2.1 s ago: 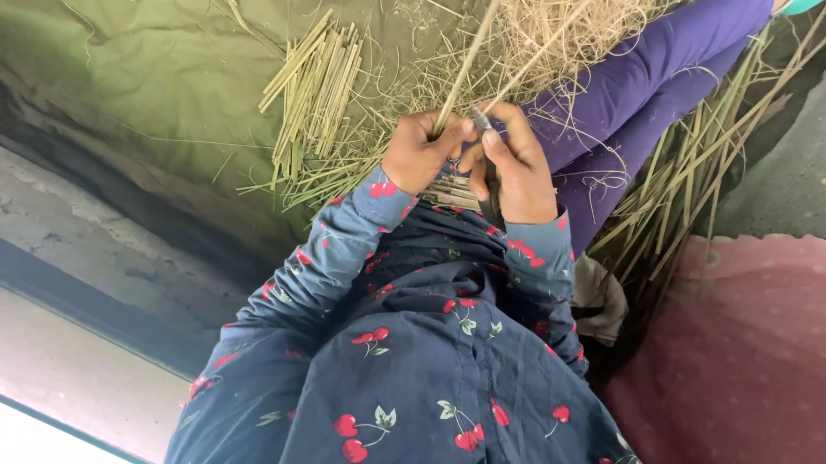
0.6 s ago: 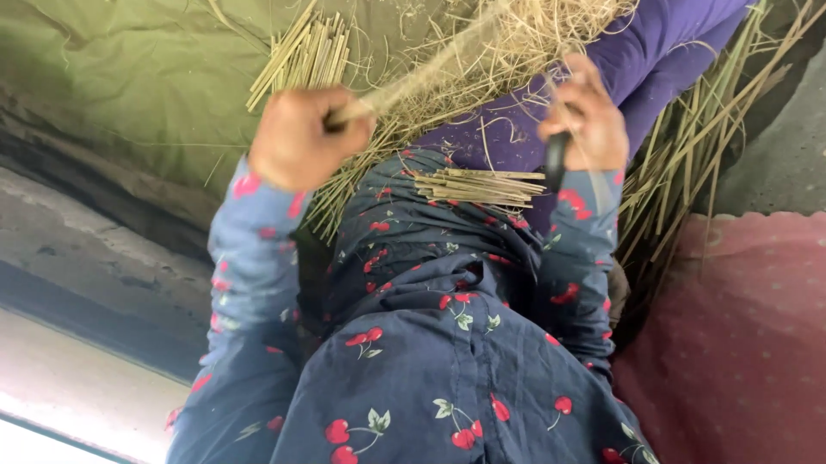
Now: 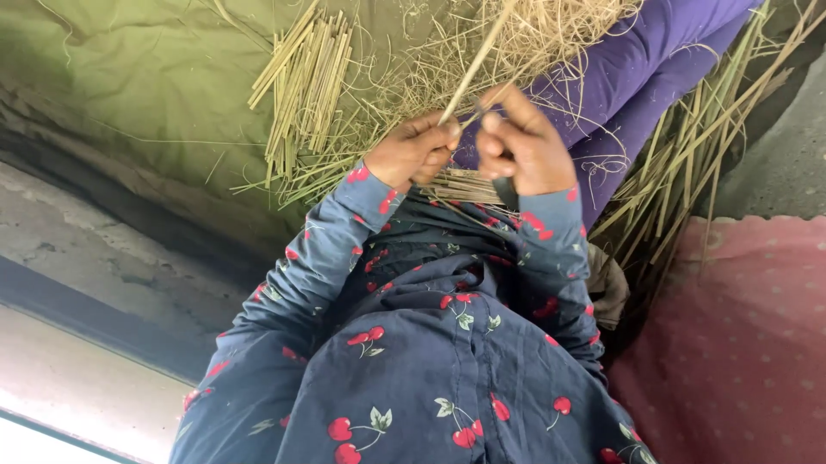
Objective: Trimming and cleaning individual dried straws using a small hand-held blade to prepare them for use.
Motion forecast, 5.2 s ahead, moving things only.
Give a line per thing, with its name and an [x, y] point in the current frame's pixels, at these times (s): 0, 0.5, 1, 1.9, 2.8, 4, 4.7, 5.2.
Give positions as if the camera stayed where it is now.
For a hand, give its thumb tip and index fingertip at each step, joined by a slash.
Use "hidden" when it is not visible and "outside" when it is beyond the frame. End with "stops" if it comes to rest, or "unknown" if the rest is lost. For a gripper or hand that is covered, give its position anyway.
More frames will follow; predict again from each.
small knife with black handle: [503, 180] [563, 146] [551, 150] [640, 170] [546, 210] [555, 199] [492, 195] [535, 211]
wide flat dried straw: [479, 62] [484, 77] [437, 60] [403, 70] [460, 75] [480, 102] [447, 100] [435, 103]
thin dried straw: [480, 110] [504, 110] [482, 73] [498, 112] [595, 122] [528, 170] [515, 159] [492, 175]
left hand: [456, 124]/[450, 144] [429, 150]/[425, 166] [408, 128]/[404, 146] [395, 157]/[378, 164] [477, 118]/[497, 125] [460, 202]/[466, 201] [467, 182]/[460, 193] [450, 197]/[440, 204]
right hand: [485, 121]/[480, 115] [578, 80]/[568, 70] [563, 88]/[562, 67] [685, 111]/[675, 108] [566, 148]/[558, 141] [566, 163]/[567, 150] [490, 196]/[484, 175] [539, 164]/[534, 149]

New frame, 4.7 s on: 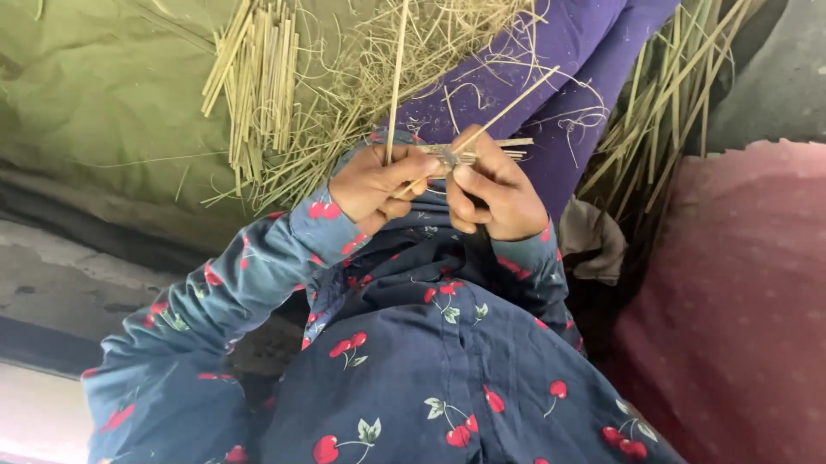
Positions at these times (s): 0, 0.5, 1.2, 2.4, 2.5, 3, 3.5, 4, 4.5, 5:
small knife with black handle: [460, 174] [511, 183] [496, 191] [457, 158] [454, 155] [517, 185] [538, 156] [501, 170] [489, 169] [479, 146]
wide flat dried straw: [398, 80] [387, 85] [382, 99] [353, 84] [356, 84] [357, 99] [428, 105] [488, 62] [458, 60] [483, 59]
thin dried straw: [480, 131] [460, 153] [466, 147] [470, 131] [471, 130] [447, 171] [470, 148] [497, 121] [473, 113] [473, 106]
left hand: [434, 163]/[429, 177] [420, 182]/[411, 191] [419, 182]/[416, 194] [408, 188]/[401, 189] [415, 187]/[408, 190] [409, 206]/[402, 206] [417, 190]/[412, 194] [480, 133]/[493, 125] [467, 121]/[477, 115] [464, 117]/[479, 103]
right hand: [458, 175]/[448, 154] [509, 133]/[501, 117] [483, 146]/[477, 135] [498, 132]/[482, 109] [459, 163]/[441, 140] [516, 124]/[506, 115] [538, 103]/[533, 101] [505, 130]/[493, 110] [491, 156]/[501, 125] [481, 139]/[484, 90]

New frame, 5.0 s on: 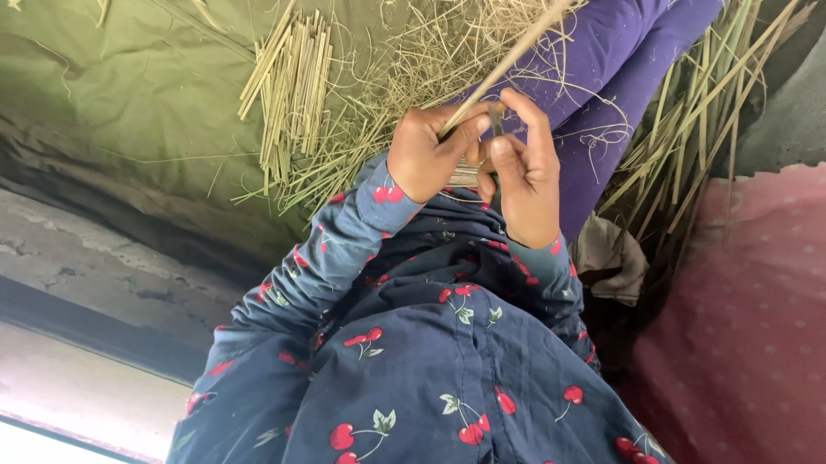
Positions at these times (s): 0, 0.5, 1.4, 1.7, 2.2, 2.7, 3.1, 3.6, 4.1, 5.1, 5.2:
small knife with black handle: [498, 148] [489, 172] [486, 150] [484, 149] [496, 189] [509, 170] [546, 159] [523, 177] [476, 146] [507, 154] [511, 159]
wide flat dried straw: [506, 64] [566, 89] [537, 141] [531, 157] [384, 86] [538, 128] [548, 133] [553, 38] [548, 80] [563, 77] [567, 82]
thin dried straw: [494, 110] [489, 102] [474, 120] [461, 123] hidden hidden hidden hidden hidden hidden hidden
left hand: [484, 120]/[500, 107] [482, 128]/[488, 98] [473, 133]/[472, 123] [463, 135]/[456, 132] [390, 116]/[366, 97] [468, 157]/[479, 153] [460, 161]/[458, 157] [444, 121]/[446, 134] [461, 144]/[461, 149] [485, 158]/[489, 165] [483, 160]/[484, 180]
right hand: [501, 141]/[506, 95] [490, 139]/[501, 90] [484, 143]/[480, 115] [475, 143]/[468, 118] [497, 135]/[491, 124] [519, 135]/[504, 123] [547, 127]/[544, 117] [547, 127]/[524, 98] [478, 149]/[465, 135] [510, 144]/[492, 129] [512, 151]/[496, 138]

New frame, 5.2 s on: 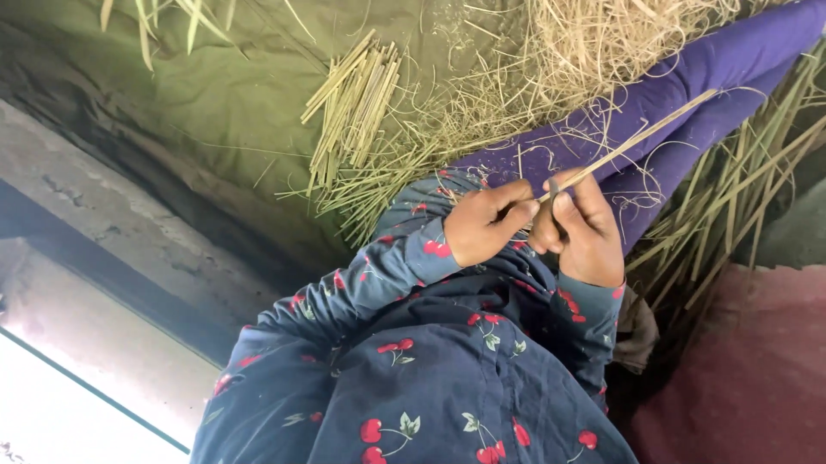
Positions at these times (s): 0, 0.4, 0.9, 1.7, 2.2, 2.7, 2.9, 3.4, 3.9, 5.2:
small knife with black handle: [556, 206] [571, 216] [544, 230] [559, 233] [602, 253] [652, 191] [613, 143] [586, 191] [527, 182] [550, 180]
wide flat dried straw: [622, 148] [636, 158] [636, 142] [634, 181] [630, 202] [520, 141] [540, 101] [603, 75] [607, 115] [632, 133]
left hand: [531, 202]/[527, 221] [541, 208]/[547, 239] [548, 214]/[550, 246] [534, 222]/[527, 254] [539, 247]/[522, 274] [444, 210]/[446, 240] [474, 182]/[481, 207] [516, 137]/[522, 140] [511, 167]/[514, 180] [533, 175]/[523, 186]
right hand: [559, 199]/[546, 184] [573, 207]/[558, 198] [546, 220]/[537, 203] [565, 228]/[563, 209] [623, 220]/[610, 211] [683, 144]/[683, 152] [603, 150]/[619, 128] [605, 162]/[586, 158] [532, 180]/[523, 161] [554, 178]/[550, 174]

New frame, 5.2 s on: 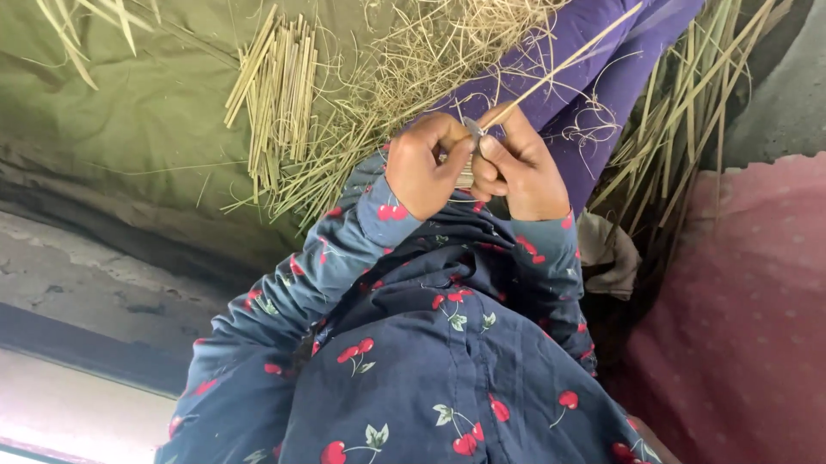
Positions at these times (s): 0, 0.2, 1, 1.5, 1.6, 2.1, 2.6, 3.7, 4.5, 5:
small knife with black handle: [480, 142] [500, 148] [529, 150] [497, 149] [504, 149] [571, 179] [436, 174] [430, 170] [426, 171] [435, 173]
wide flat dried straw: [555, 71] [548, 87] [521, 69] [533, 104] [532, 111] [486, 97] [500, 99] [478, 116] [477, 119] [466, 131]
left hand: [464, 139]/[456, 153] [475, 150]/[476, 153] [451, 137]/[445, 151] [457, 165]/[459, 180] [455, 173]/[459, 185] [406, 169]/[404, 183] [425, 175]/[423, 178] [407, 187]/[409, 186] [409, 193]/[409, 194] [399, 199]/[404, 207]
right hand: [483, 139]/[479, 135] [504, 135]/[497, 122] [537, 124]/[526, 92] [501, 141]/[491, 129] [507, 143]/[499, 128] [600, 117]/[570, 110] [443, 179]/[429, 159] [432, 176]/[417, 158] [433, 177]/[419, 163] [563, 109]/[522, 99]

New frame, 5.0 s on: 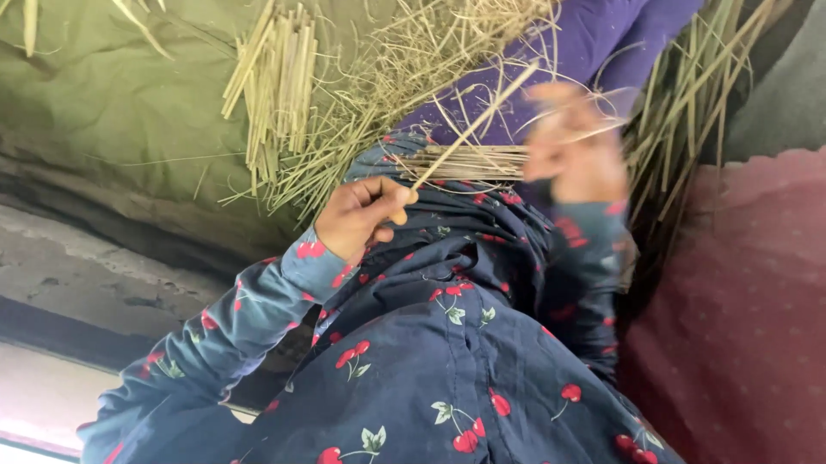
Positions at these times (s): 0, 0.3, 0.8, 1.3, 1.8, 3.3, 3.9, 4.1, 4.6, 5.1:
small knife with black handle: [441, 168] [447, 170] [595, 151] [568, 149] [505, 156] [526, 162] [497, 151] [478, 154] [469, 154] [504, 176]
wide flat dried straw: [472, 126] [486, 129] [482, 144] [478, 127] [418, 55] [456, 137] [467, 115] [478, 125] [487, 121] [468, 113]
left hand: [404, 194]/[409, 202] [419, 194]/[417, 206] [405, 202]/[409, 212] [396, 108]/[413, 129] [439, 78]/[456, 79] [517, 153]/[520, 141] [449, 128]/[462, 128] [460, 139]/[472, 136] [451, 149]/[453, 163] [439, 136]/[445, 143]
right hand: [572, 105]/[530, 95] [450, 172]/[451, 171] [610, 109]/[614, 87] [562, 118]/[559, 101] [477, 152]/[487, 144] [540, 125]/[545, 118] [500, 146]/[498, 117] [476, 150]/[470, 115] [469, 156]/[460, 137] [510, 138]/[491, 106]

